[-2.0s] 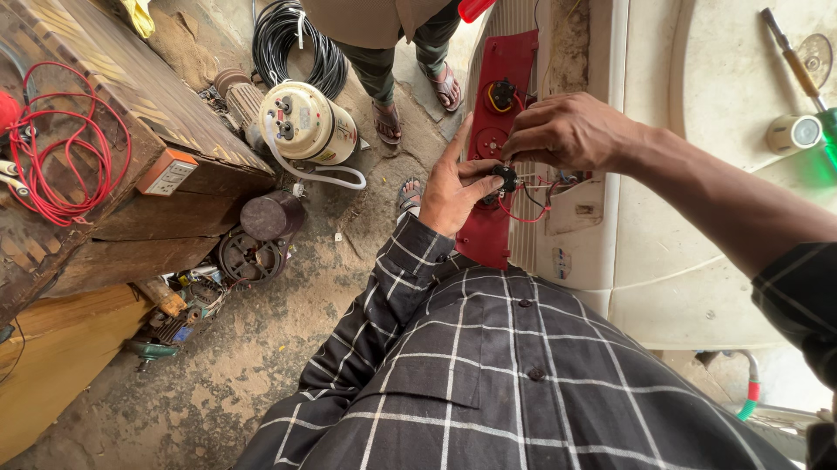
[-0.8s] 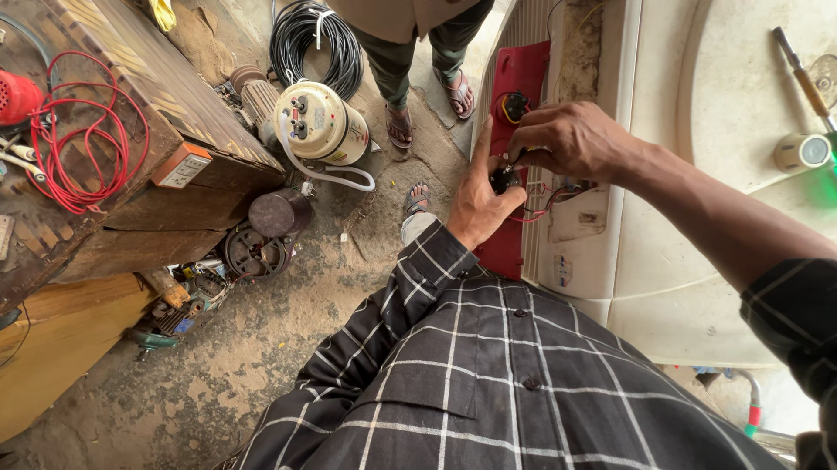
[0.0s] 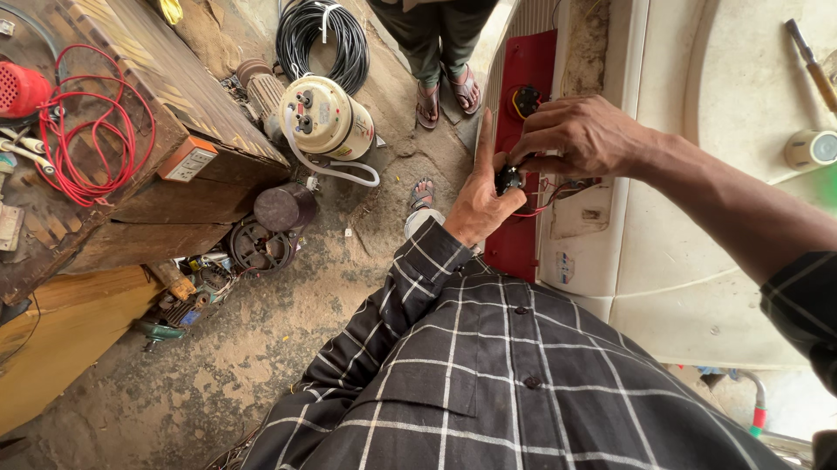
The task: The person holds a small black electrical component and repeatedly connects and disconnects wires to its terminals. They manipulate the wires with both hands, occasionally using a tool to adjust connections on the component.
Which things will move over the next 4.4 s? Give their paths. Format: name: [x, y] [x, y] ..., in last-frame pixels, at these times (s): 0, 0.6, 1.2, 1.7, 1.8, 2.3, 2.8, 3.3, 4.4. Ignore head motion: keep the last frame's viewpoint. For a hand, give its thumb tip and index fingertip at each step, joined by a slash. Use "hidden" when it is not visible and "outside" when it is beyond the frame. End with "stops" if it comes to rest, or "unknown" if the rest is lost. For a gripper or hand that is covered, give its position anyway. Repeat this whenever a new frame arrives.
left hand: [513, 195]/[480, 113] [515, 196]/[478, 108] [528, 201]/[497, 112] [533, 197]/[506, 120] [533, 198]/[498, 122] [524, 195]/[481, 113] [519, 182]/[473, 118] [515, 180]/[471, 124] [516, 170]/[501, 120]
right hand: [524, 176]/[514, 158] [532, 172]/[514, 154] [533, 189]/[510, 160] [520, 172]/[521, 167] [516, 176]/[522, 175] [517, 172]/[523, 159] [529, 164]/[519, 154] [525, 166]/[524, 152] [535, 168]/[526, 150]

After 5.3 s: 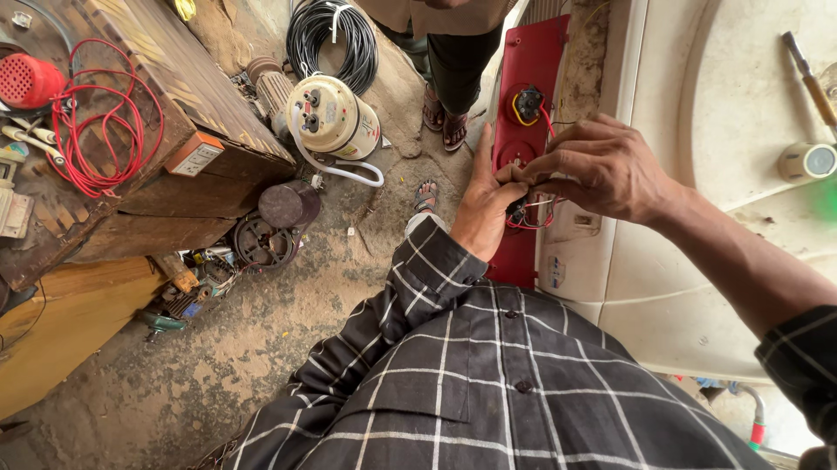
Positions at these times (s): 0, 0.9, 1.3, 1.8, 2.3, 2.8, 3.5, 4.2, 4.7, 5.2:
small black rotary switch: [517, 202] [507, 195] [503, 196] [502, 195] [504, 193] [497, 197] [500, 209] [500, 192] [505, 194] [497, 184]
left hand: [523, 188]/[486, 126] [521, 196]/[476, 122] [515, 198]/[467, 132] [510, 199]/[462, 135] [515, 202]/[472, 132] [512, 199]/[459, 132] [503, 193]/[481, 141] [525, 208]/[486, 129] [530, 203]/[505, 134] [505, 189]/[476, 134]
right hand: [537, 198]/[529, 172] [530, 198]/[536, 183] [526, 202]/[534, 184] [524, 204]/[517, 179] [519, 195]/[521, 173] [524, 194]/[521, 190] [524, 197]/[506, 186] [529, 185]/[504, 174] [515, 184]/[513, 181] [509, 179]/[515, 164]

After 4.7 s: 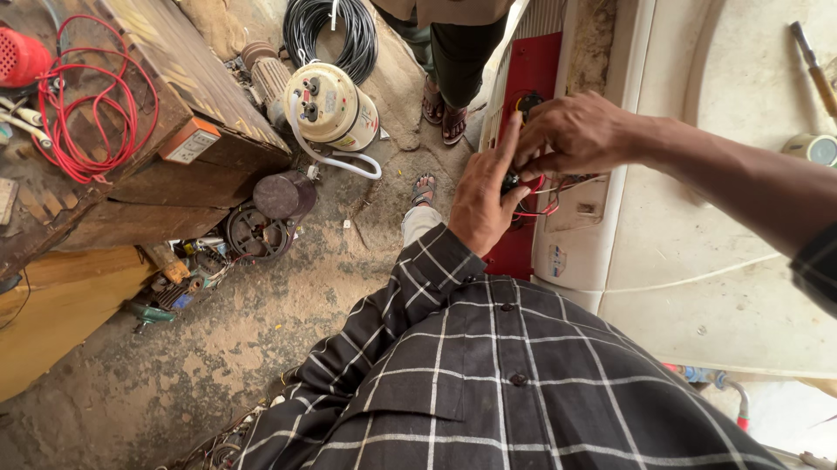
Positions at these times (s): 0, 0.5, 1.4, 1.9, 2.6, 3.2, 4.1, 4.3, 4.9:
small black rotary switch: [509, 181] [500, 173] [500, 181] [495, 171] [498, 179] [488, 172] stops
bunch of thin colored wires: [541, 195] [531, 193] [530, 195] [527, 184] [531, 191] [524, 188] stops
left hand: [533, 192]/[512, 118] [508, 178]/[479, 122] [507, 181]/[476, 112] [506, 181]/[483, 114] [498, 178]/[461, 114] [501, 178]/[460, 104] [511, 180]/[481, 101] [508, 179]/[492, 104] [505, 177]/[495, 105]
right hand: [518, 173]/[516, 170] [512, 167]/[519, 152] [528, 183]/[510, 162] [514, 170]/[516, 165] [512, 170]/[516, 159] stops

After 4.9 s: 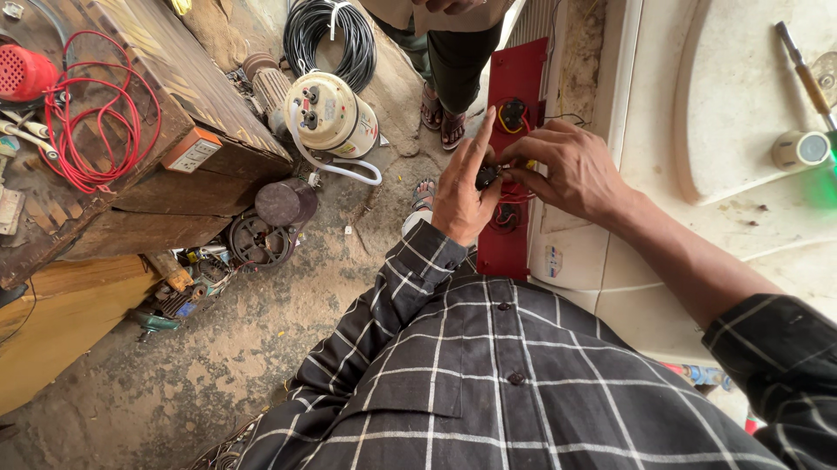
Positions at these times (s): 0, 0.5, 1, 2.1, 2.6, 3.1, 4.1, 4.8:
left hand: [500, 180]/[488, 110] [506, 188]/[484, 116] [505, 182]/[481, 116] [514, 188]/[499, 119] [513, 178]/[489, 117] [503, 178]/[499, 132] [507, 179]/[495, 128] [496, 170]/[486, 129]
right hand: [508, 175]/[508, 158] [510, 179]/[519, 169] [516, 177]/[530, 174] [524, 178]/[527, 169] [519, 179]/[528, 163] [517, 183]/[523, 172] [517, 185]/[521, 165] [513, 185]/[513, 172]

